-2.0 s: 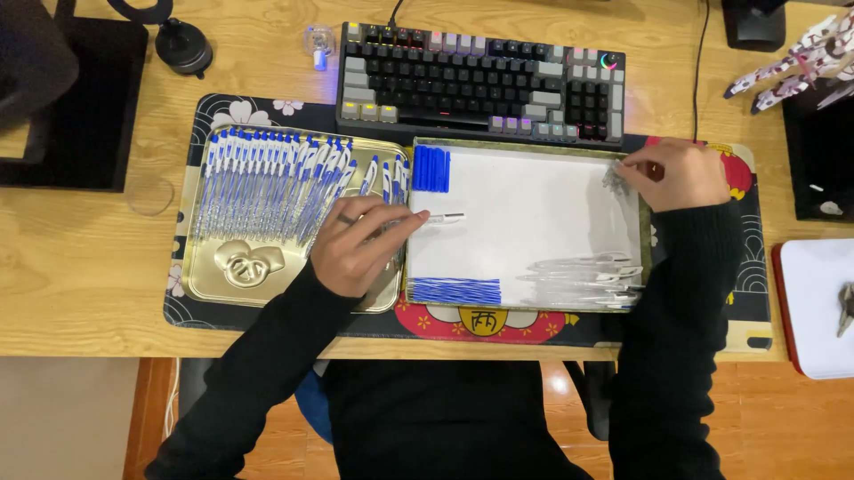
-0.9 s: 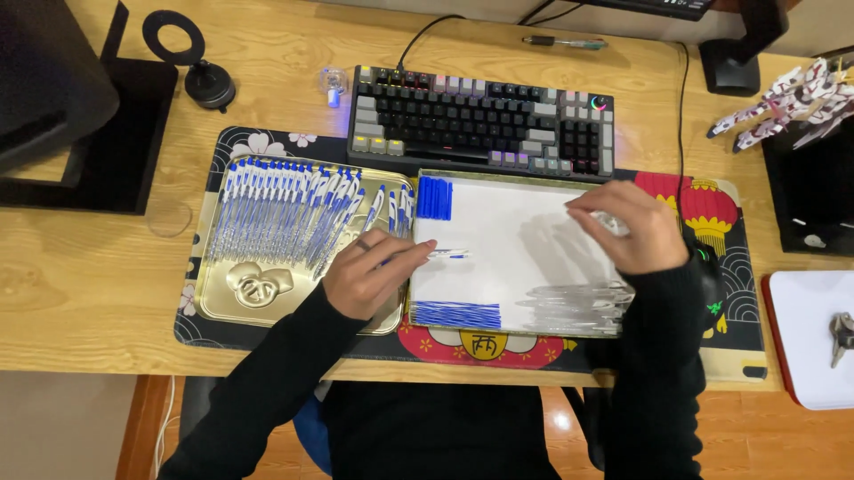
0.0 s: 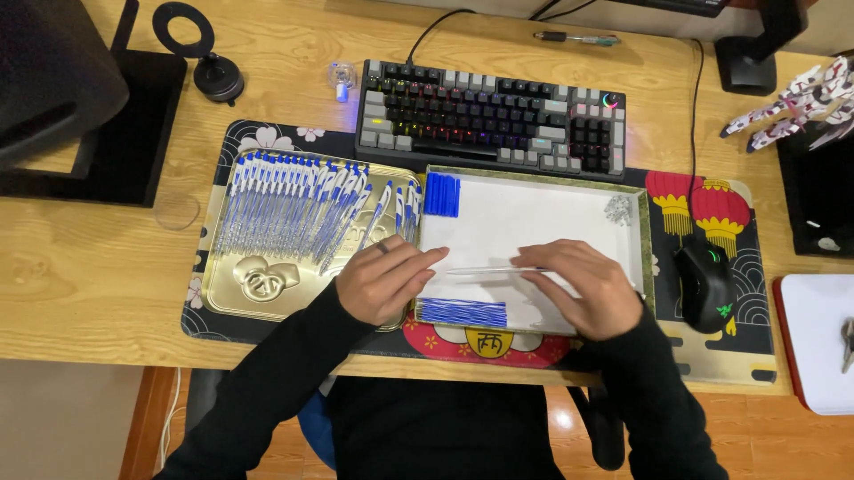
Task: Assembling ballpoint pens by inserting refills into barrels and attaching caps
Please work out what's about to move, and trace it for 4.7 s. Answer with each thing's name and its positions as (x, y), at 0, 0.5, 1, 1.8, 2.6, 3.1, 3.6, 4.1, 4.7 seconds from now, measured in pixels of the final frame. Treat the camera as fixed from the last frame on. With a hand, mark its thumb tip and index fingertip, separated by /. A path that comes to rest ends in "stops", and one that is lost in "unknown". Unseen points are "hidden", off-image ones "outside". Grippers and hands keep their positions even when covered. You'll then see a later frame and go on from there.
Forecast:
clear pen barrel with white clip: (488, 271) (588, 287) (588, 285) stops
clear ballpoint pen with white clip: (374, 219) (374, 219) (374, 219) (374, 219) (374, 219) (374, 219) (375, 225) (393, 231) (403, 242)
left hand: (430, 272)/(446, 252) (433, 270)/(442, 258) (432, 270)/(442, 260) (433, 271)/(443, 263) (432, 270)/(442, 262) (389, 224)/(391, 205) (373, 234)/(374, 209) (401, 232)/(409, 201) (408, 240)/(424, 206)
right hand: (528, 275)/(519, 264) (618, 303)/(604, 275) (620, 315)/(608, 300) (619, 298)/(605, 286) (605, 296)/(591, 272) (550, 275)/(541, 255) (460, 276)/(461, 265) (429, 286)/(423, 283) (411, 294)/(403, 290)

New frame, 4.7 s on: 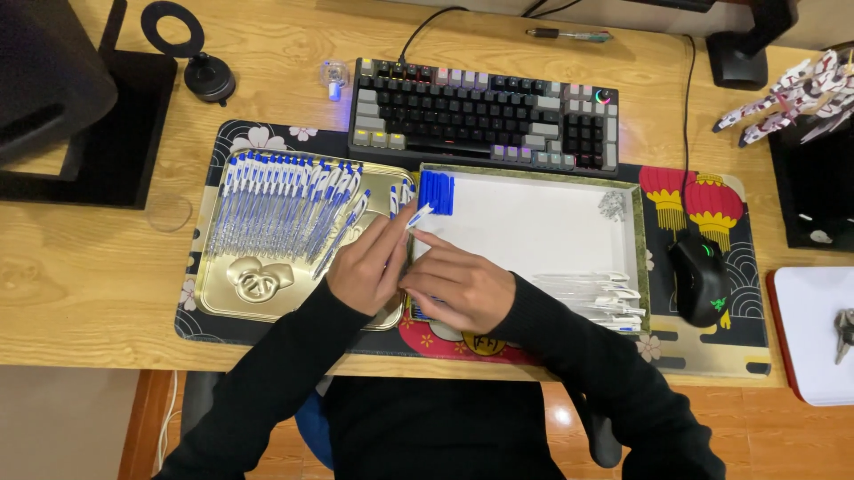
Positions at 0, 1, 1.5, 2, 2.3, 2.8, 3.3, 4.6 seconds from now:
clear ballpoint pen with white clip: (398, 240) (416, 251) (408, 250) (397, 239) (399, 241) (404, 241) stops
blue pen plunger: hidden hidden (464, 229) (496, 173) (482, 186) (465, 202) (450, 194) (451, 194)
left hand: (403, 239)/(419, 204) (407, 257)/(438, 228) (397, 253)/(440, 223) (387, 242)/(418, 210) (388, 244)/(420, 210) (395, 244)/(426, 214) (400, 245)/(430, 214) (407, 248)/(433, 220)
right hand: (407, 292)/(399, 289) (451, 216)/(453, 257) (469, 203)/(485, 250) (515, 174)/(505, 172) (472, 207)/(467, 199) (469, 225)/(465, 199) (451, 236)/(449, 195) (453, 240)/(452, 194)

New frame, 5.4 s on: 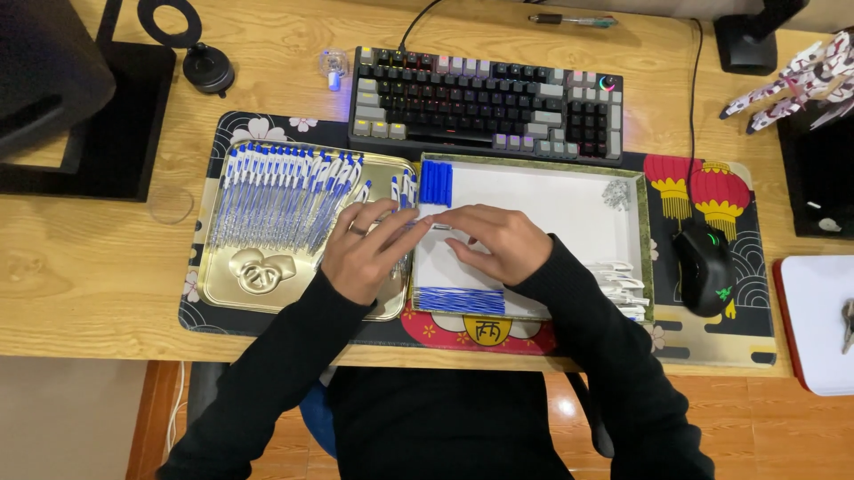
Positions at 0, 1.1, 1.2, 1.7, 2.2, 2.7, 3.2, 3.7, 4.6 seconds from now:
clear ballpoint pen with white clip: (411, 229) (386, 213) (387, 213) (385, 209) (385, 208) (404, 222) (412, 238) stops
blue ink refill: hidden (478, 203) (474, 213) (456, 265) (457, 291) (460, 290) hidden hidden hidden
small metal spring: hidden hidden hidden hidden hidden hidden hidden (453, 243) (622, 180)
left hand: (403, 227)/(426, 223) (380, 210)/(400, 194) (384, 209)/(401, 191) (385, 209)/(397, 188) (384, 210)/(396, 190) (398, 220)/(416, 213) (422, 241)/(431, 241) (428, 246)/(431, 245) (413, 230)/(434, 230)
right hand: (449, 239)/(433, 221) (524, 207)/(515, 203) (516, 217)/(508, 214) (466, 268)/(468, 263) (452, 289)/(450, 287) (467, 241)/(459, 226) (456, 248)/(446, 235) (458, 249)/(450, 242) (627, 181)/(632, 178)

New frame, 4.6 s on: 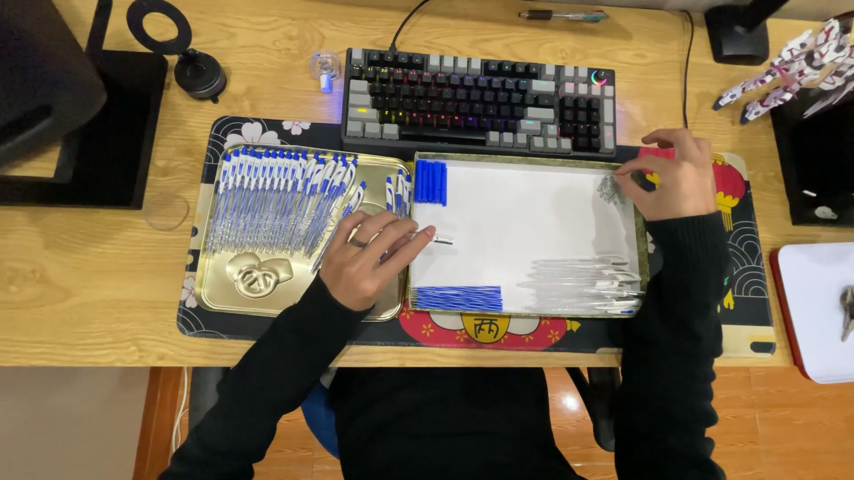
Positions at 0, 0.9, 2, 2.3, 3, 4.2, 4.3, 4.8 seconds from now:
clear ballpoint pen with white clip: (407, 237) (420, 249) (573, 260) (581, 263) (578, 263) stops
left hand: (407, 229)/(428, 228) (403, 235)/(435, 228) (430, 263)/(432, 249) (428, 259)/(432, 248) stops
right hand: (620, 174)/(625, 170) (586, 196)/(587, 186) (606, 271)/(593, 247) (620, 280)/(611, 255) (616, 281)/(608, 265) (613, 271)/(608, 258) (610, 270)/(606, 255) (590, 268)/(583, 250)

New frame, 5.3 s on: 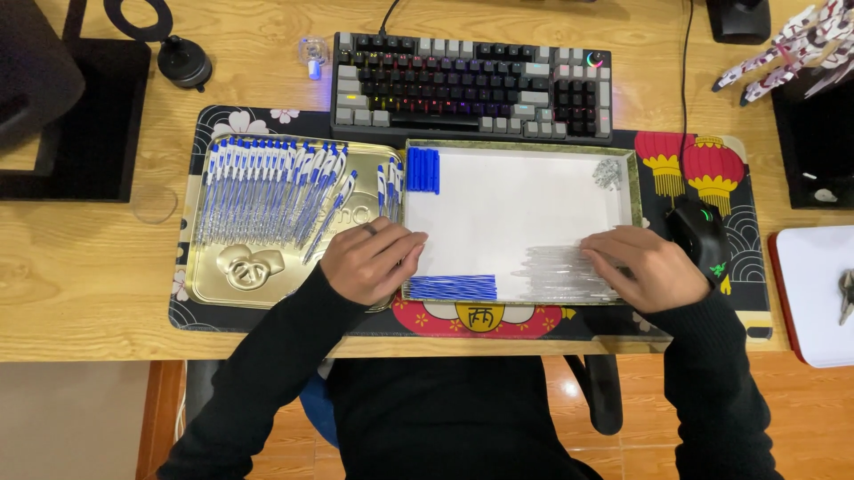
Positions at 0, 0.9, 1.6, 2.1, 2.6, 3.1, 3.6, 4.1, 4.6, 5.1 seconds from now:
clear ballpoint pen with white clip: (382, 197) (382, 197) (371, 197) (380, 225) (396, 224) (395, 221) (391, 229) (404, 247) (384, 228) (389, 228)
blue pen plunger: hidden hidden hidden hidden hidden hidden hidden (453, 228) (482, 161) (464, 170)
left hand: (419, 245)/(422, 236) (382, 215)/(373, 195) (371, 212)/(370, 172) (387, 223)/(395, 198) (399, 226)/(412, 191) (394, 223)/(410, 188) (395, 231)/(412, 196) (412, 246)/(430, 221) (377, 226)/(399, 209) (388, 228)/(406, 211)
right hand: (591, 261)/(582, 245) (452, 246)/(455, 236) (424, 247)/(420, 246) (432, 235)/(421, 232) (405, 268)/(396, 264) (400, 264)/(392, 261) (444, 212)/(450, 256) (444, 202)/(474, 252) (503, 155)/(492, 178) (461, 185)/(457, 177)

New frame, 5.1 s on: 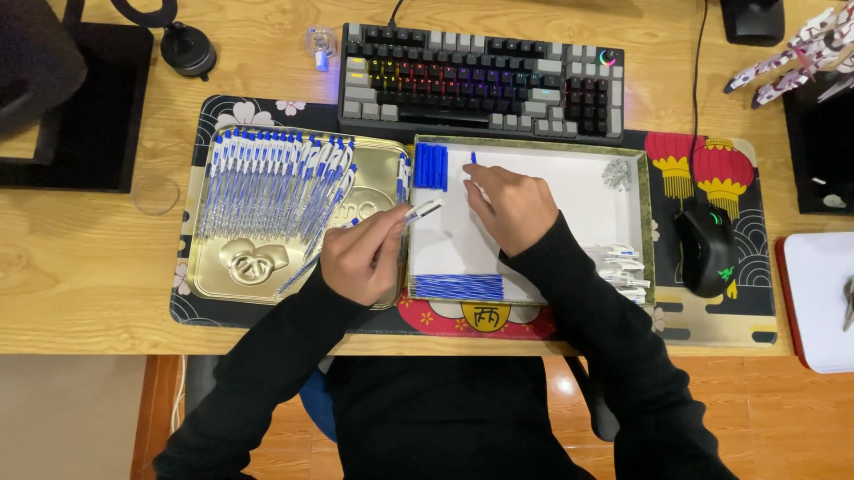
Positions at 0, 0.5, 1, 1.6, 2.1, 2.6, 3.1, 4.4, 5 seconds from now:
clear ballpoint pen with white clip: (399, 224) (406, 226) (412, 221) (410, 215) (412, 215) (384, 193) (386, 195) (391, 198) (392, 199)
blue pen plunger: (474, 167) (450, 170) stops
blue ink refill: hidden hidden hidden hidden hidden (457, 227) (458, 246) stops
left hand: (398, 225)/(416, 207) (406, 228)/(424, 211) (407, 222)/(423, 209) (403, 221)/(422, 213) (405, 216)/(414, 214) (383, 197)/(387, 183) (386, 198)/(389, 185) (391, 200)/(395, 188) (393, 202)/(396, 188)
right hand: (471, 181)/(467, 174) (453, 203)/(451, 172) (456, 204)/(454, 176) (459, 216)/(451, 199) (462, 218)/(458, 213) (483, 225)/(481, 216) (461, 223)/(457, 199) (531, 162)/(563, 135) (524, 172)/(541, 130)

